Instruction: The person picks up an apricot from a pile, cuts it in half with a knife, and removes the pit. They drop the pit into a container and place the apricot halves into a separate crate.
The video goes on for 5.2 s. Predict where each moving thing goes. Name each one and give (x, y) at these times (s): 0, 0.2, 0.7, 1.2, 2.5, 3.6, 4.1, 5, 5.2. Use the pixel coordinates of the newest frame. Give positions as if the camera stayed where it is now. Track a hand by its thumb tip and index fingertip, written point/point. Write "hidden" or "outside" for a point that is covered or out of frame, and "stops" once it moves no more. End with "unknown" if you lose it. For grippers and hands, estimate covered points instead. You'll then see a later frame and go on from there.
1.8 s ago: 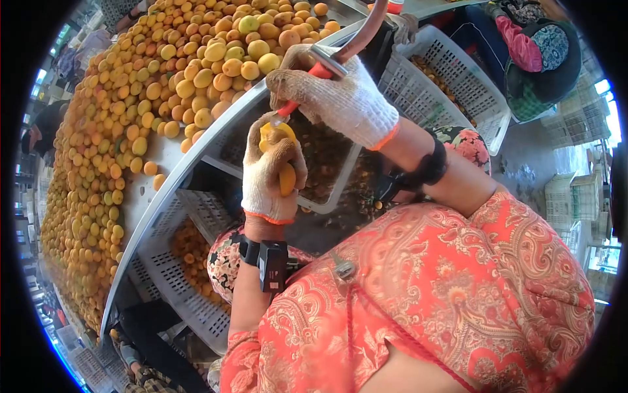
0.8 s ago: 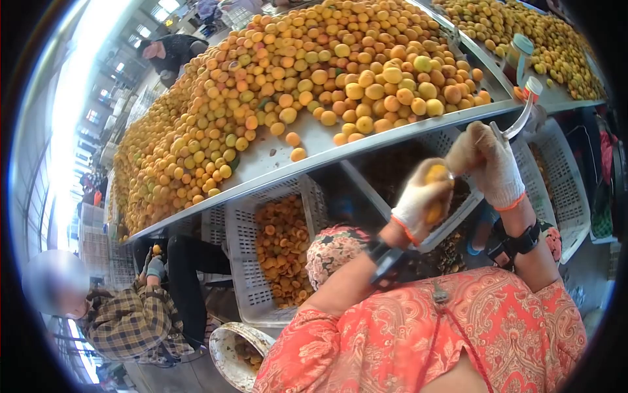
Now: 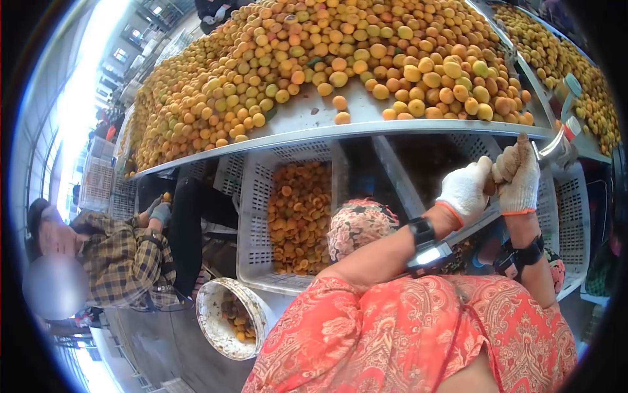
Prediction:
curved knife with red handle: (536, 154) (532, 147) (493, 174) (493, 180) (489, 213) (490, 217) (493, 214) (565, 224) (560, 216)
yellow-orange apricot halves: (475, 173) (475, 170) (466, 187) hidden hidden hidden hidden hidden hidden
small orange apricot: (339, 102) (339, 102) (339, 102) (339, 102) (484, 173) (491, 178) (505, 187) (542, 228) (534, 236)
left hand: (486, 185)/(486, 172) (481, 176)/(474, 171) (469, 195)/(472, 183) (285, 151)/(271, 141) (491, 193)/(478, 142) (489, 170)/(486, 150) (503, 188)/(503, 176) (540, 232)/(541, 199) (534, 247)/(540, 193)
right hand: (526, 130)/(522, 163) (511, 140)/(508, 149) (484, 183)/(490, 181) (490, 196)/(491, 191) (487, 234)/(490, 227) (483, 237)/(484, 231) (489, 232)/(488, 219) (555, 235)/(555, 219) (549, 227)/(539, 218)

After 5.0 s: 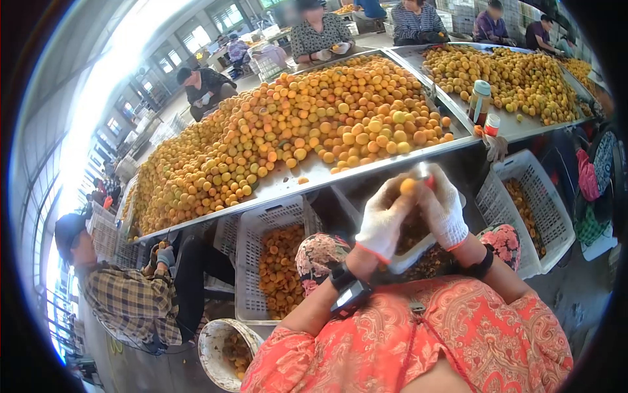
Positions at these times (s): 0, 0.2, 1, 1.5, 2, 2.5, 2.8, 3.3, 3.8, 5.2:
curved knife with red handle: (425, 176) (421, 174) (420, 166) (427, 169) (419, 175) (397, 187) (441, 168) (476, 148) (468, 159) (406, 191)
small orange apricot: (409, 187) (409, 195) (400, 192) (401, 200) (404, 204) (395, 217) (400, 207) (414, 206) (418, 213) (366, 199)
left hand: (409, 190)/(408, 174) (415, 202)/(407, 171) (381, 181)/(400, 183) (389, 183)/(406, 194) (390, 186)/(402, 199) (392, 191)/(398, 201) (402, 198)/(408, 187) (421, 206)/(420, 193) (427, 204)/(425, 202) (362, 188)/(365, 190)
right hand: (417, 184)/(417, 177) (412, 183)/(407, 183) (410, 173)/(405, 180) (415, 175)/(415, 182) (409, 186)/(407, 186) (406, 204)/(407, 192) (422, 181)/(422, 182) (459, 140)/(447, 154) (450, 146)/(445, 179) (407, 199)/(412, 190)

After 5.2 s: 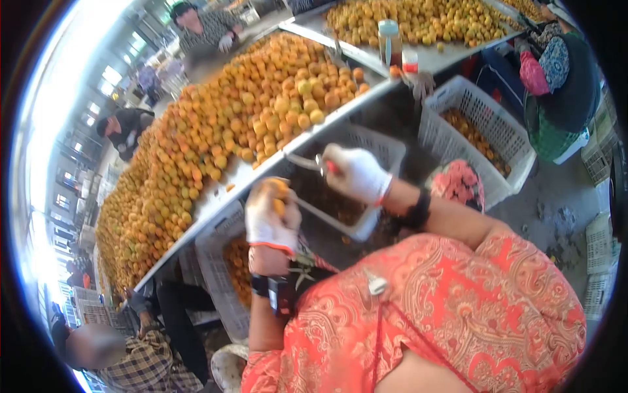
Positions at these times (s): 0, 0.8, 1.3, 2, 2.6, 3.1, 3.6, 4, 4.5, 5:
curved knife with red handle: (324, 166) (341, 182) (352, 181) (324, 168) (319, 185) (317, 189) (324, 179) (318, 180) stops
yellow apricot: hidden hidden hidden (279, 162) (282, 176) (278, 179) (293, 165) (292, 160) (299, 154) (303, 157)
left hand: (271, 184)/(277, 183) (244, 143)/(243, 137) (266, 137)/(260, 128) (272, 162)/(273, 142) (276, 183)/(282, 158) (278, 182)/(281, 164) (294, 175)/(285, 151) (273, 161)/(293, 151) (282, 158)/(293, 143) (286, 155)/(302, 150)
right hand: (327, 175)/(330, 163) (346, 187)/(352, 180) (360, 187)/(364, 179) (328, 178)/(334, 179) (321, 202)/(334, 197) (320, 205)/(331, 200) (322, 199)/(331, 189) (319, 196)/(325, 183) (320, 189)/(326, 174) (320, 191)/(324, 174)

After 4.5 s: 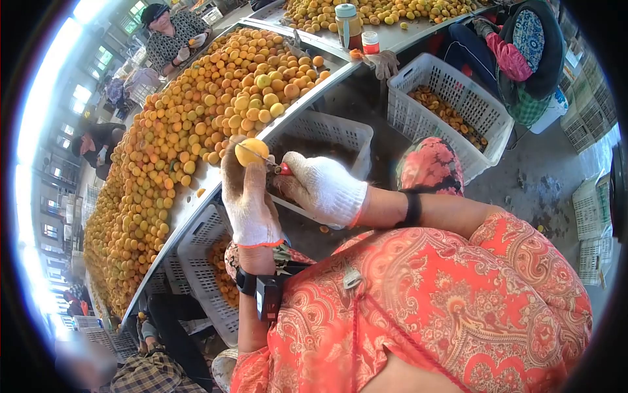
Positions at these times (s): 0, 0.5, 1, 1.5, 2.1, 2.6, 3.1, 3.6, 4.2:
curved knife with red handle: (276, 166) (277, 171) (277, 173) (281, 176) (284, 171) (285, 175) (285, 175) (288, 177) (290, 127)
yellow apricot: (251, 152) (258, 155) (259, 159) (255, 160) (260, 158) (264, 163) (266, 162) (261, 167) hidden
left hand: (232, 160)/(245, 142) (239, 155)/(257, 147) (234, 158)/(262, 147) (233, 159)/(258, 153) (237, 156)/(253, 145) (239, 159)/(261, 154) (241, 158)/(264, 152) (237, 163)/(256, 157) (285, 153)/(294, 153)
right hand: (278, 186)/(284, 169) (279, 187)/(283, 169) (277, 187)/(279, 170) (283, 191)/(292, 178) (287, 189)/(298, 177) (286, 193)/(298, 178) (286, 193)/(297, 178) (290, 193)/(300, 187) (286, 139)/(293, 143)

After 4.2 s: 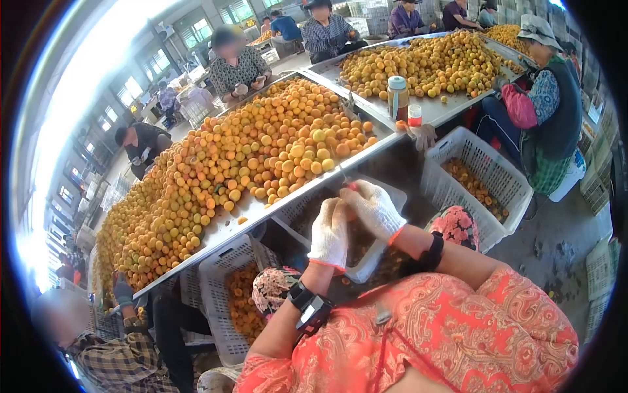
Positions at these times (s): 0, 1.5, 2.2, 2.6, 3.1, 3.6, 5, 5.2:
curved knife with red handle: (347, 183) (321, 194) (344, 174) (344, 154) (344, 154) (348, 153) (351, 157) (333, 166)
yellow apricot: hidden hidden (335, 200) (333, 208) (334, 210) (335, 212) (341, 211) (344, 216)
left hand: (338, 203)/(344, 204) (323, 200)/(340, 209) (319, 196)/(340, 196) (324, 194)/(343, 196) (327, 194)/(343, 201) (330, 195)/(346, 204) (341, 205)/(346, 200) (348, 212)/(354, 208)
right hand: (344, 191)/(346, 195) (324, 201)/(329, 198) (336, 182)/(337, 187) (331, 161)/(332, 167) (332, 158)/(338, 171) (337, 161)/(347, 174) (337, 156)/(344, 167) (321, 172)/(331, 180)

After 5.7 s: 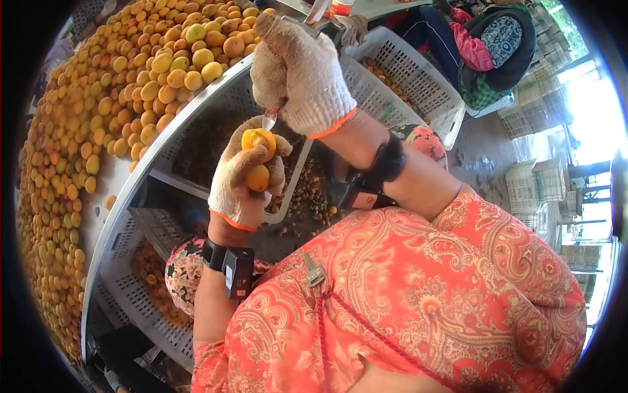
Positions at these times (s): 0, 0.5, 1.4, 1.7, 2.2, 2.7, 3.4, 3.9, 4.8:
curved knife with red handle: (303, 27) (286, 50) (305, 49) (276, 55) (292, 57) (299, 56) (288, 50) (244, 148) (243, 130)
yellow apricot: (258, 157) (260, 157) (256, 159) (259, 160) (254, 161) (259, 158) (254, 163) (244, 174) (243, 180)
left hand: (259, 143)/(268, 124) (269, 146)/(270, 133) (263, 146)/(262, 127) (269, 144)/(267, 129) (271, 149)/(273, 135) (234, 127)/(268, 132) (232, 130)/(263, 135) (212, 128)/(230, 131) (223, 128)/(242, 125)
right hand: (272, 20)/(273, 54) (243, 50)/(243, 68) (269, 37)/(277, 64) (243, 48)/(250, 73) (261, 48)/(284, 80) (269, 46)/(288, 79) (251, 41)/(266, 84) (249, 155)/(236, 135) (254, 146)/(245, 128)

